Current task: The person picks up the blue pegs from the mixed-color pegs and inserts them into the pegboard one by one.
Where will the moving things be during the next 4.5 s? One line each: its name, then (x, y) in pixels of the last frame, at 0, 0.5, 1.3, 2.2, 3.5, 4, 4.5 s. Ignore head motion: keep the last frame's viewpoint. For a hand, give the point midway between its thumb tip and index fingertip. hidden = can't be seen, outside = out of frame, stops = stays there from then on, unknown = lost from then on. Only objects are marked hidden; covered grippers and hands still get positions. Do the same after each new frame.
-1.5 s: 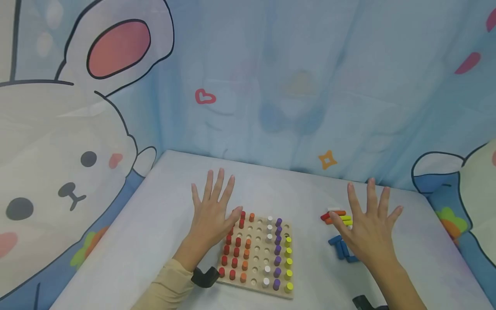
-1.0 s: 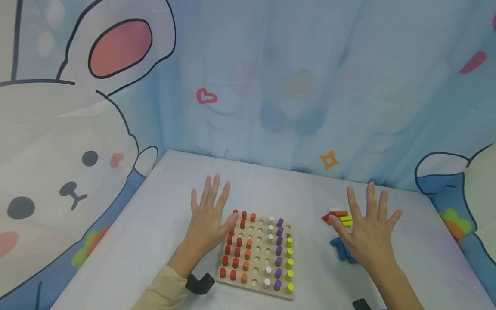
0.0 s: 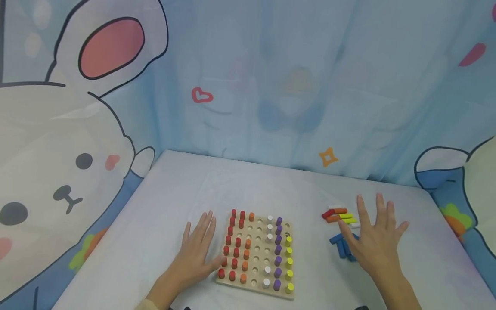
blue wooden peg: hidden hidden (389, 265) (388, 263) (388, 262) (376, 252) (361, 231)
left hand: (236, 233) (238, 255) (242, 262) (246, 255) unknown
right hand: (361, 208) (393, 212) (408, 250) (395, 256) (397, 255) (389, 247) (373, 228)

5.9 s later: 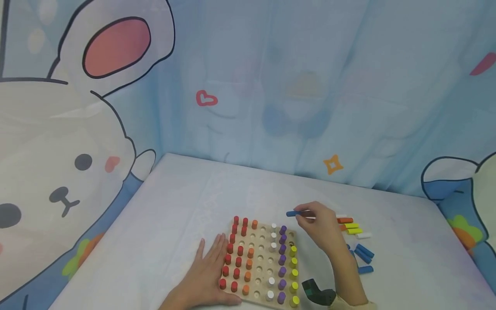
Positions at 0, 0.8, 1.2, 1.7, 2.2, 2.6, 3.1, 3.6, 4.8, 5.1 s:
blue wooden peg: (295, 213) (271, 221) (268, 225) (267, 227) stops
right hand: (309, 212) (283, 221) (281, 223) (279, 224) (278, 225) (277, 226) (276, 226) (276, 226) (333, 212) (354, 223)

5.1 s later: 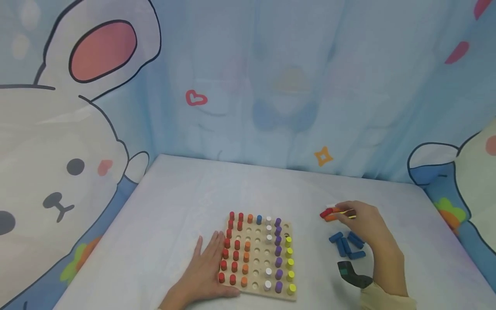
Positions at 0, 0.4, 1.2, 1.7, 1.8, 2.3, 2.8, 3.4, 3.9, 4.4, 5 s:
right hand: (345, 212) (368, 222) (368, 228) (368, 230) (367, 231) (365, 231) (364, 232) (365, 232) (367, 231) (366, 226) (366, 224)

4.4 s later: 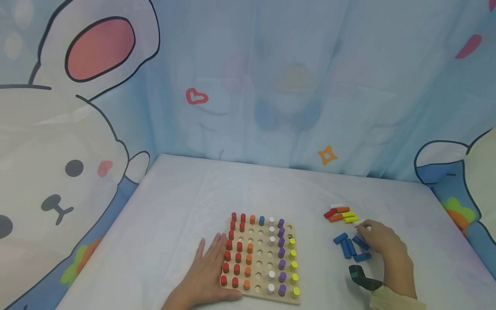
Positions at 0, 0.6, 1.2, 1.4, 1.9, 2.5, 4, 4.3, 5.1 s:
blue wooden peg: (361, 236) (362, 233) (363, 229) (363, 229) (362, 230) (362, 231) (356, 221) (354, 219) (350, 217)
right hand: (371, 227) (372, 225) (371, 226) (371, 228) (371, 229) (370, 230) (365, 220) (362, 218) (357, 216)

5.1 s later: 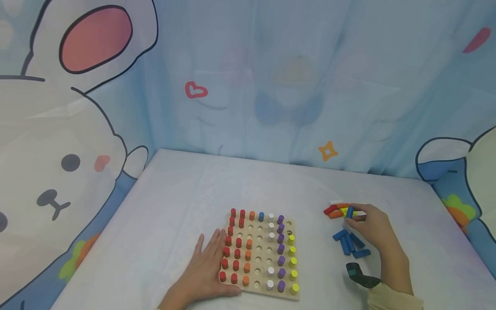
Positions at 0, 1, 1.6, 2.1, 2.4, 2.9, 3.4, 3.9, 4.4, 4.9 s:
blue wooden peg: (350, 214) (341, 212) (334, 211) (327, 210) (322, 211) (314, 212) (311, 213) (308, 215) (305, 216) (299, 218)
right hand: (357, 213) (349, 211) (342, 210) (336, 210) (331, 210) (323, 211) (319, 212) (317, 213) (316, 216) (311, 216)

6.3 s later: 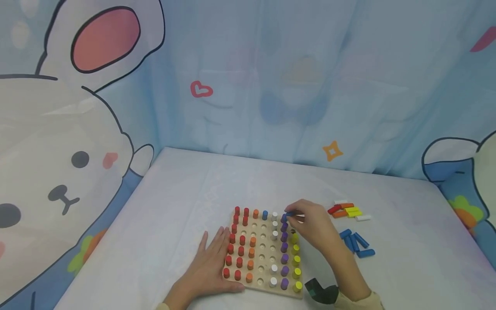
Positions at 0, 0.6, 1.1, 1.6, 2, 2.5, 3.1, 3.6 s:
blue wooden peg: (289, 215) (276, 217) (269, 222) (267, 225) stops
right hand: (299, 214) (287, 219) (280, 223) (277, 225) (276, 225) (275, 224) stops

